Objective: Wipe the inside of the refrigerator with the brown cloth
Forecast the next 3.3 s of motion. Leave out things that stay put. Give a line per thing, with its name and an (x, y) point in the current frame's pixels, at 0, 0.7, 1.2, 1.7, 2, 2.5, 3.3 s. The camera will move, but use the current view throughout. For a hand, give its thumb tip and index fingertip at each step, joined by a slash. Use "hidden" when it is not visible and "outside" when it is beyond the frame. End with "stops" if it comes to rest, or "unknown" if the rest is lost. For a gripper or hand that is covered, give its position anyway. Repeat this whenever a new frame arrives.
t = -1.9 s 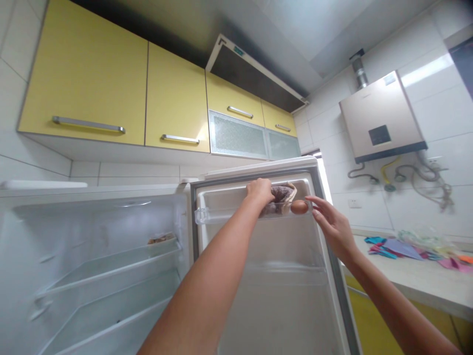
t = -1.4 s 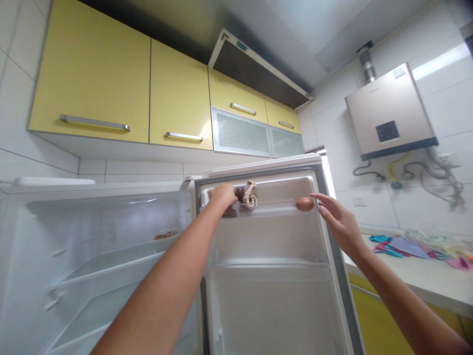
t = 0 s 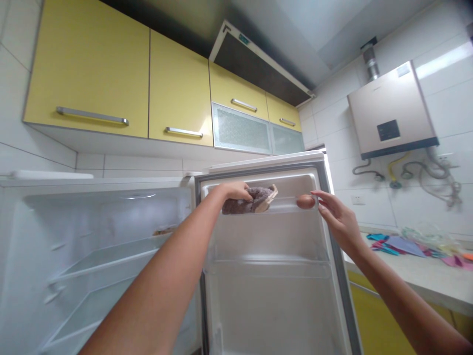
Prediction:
brown patterned cloth: (250, 200) (241, 195) (239, 199) (233, 199) (246, 199) (284, 195) (257, 193)
left hand: (250, 202)/(250, 201) (231, 199)/(232, 194) (228, 188)/(232, 191) (224, 200)/(227, 197) (242, 201)/(243, 200) (279, 199)/(278, 194) (250, 198)/(249, 191)

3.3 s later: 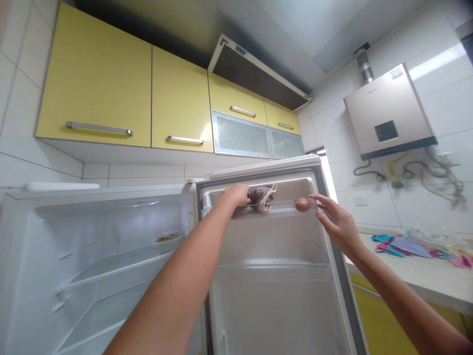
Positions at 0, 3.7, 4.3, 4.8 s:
brown patterned cloth: (257, 197) outside outside outside
right hand: (317, 211)/(311, 198) outside outside (148, 344)/(149, 347)

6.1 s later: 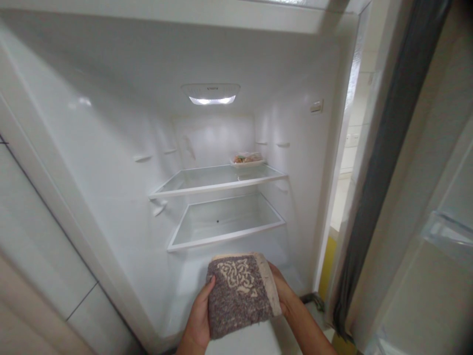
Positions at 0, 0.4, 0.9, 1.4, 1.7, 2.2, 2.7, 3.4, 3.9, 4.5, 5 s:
brown patterned cloth: (241, 293) (244, 288) (244, 283) (241, 284) (218, 290) (213, 289) (271, 275) (208, 288) (274, 278) (263, 250) (261, 252)
left hand: (220, 278)/(229, 277) (226, 273)/(224, 268) (226, 276)/(223, 258) (214, 303)/(216, 286) (184, 328)/(186, 307) (191, 326)/(190, 307) (196, 332)/(198, 311) (192, 334)/(189, 307) (203, 319)/(204, 296) (200, 318)/(204, 296) unknown

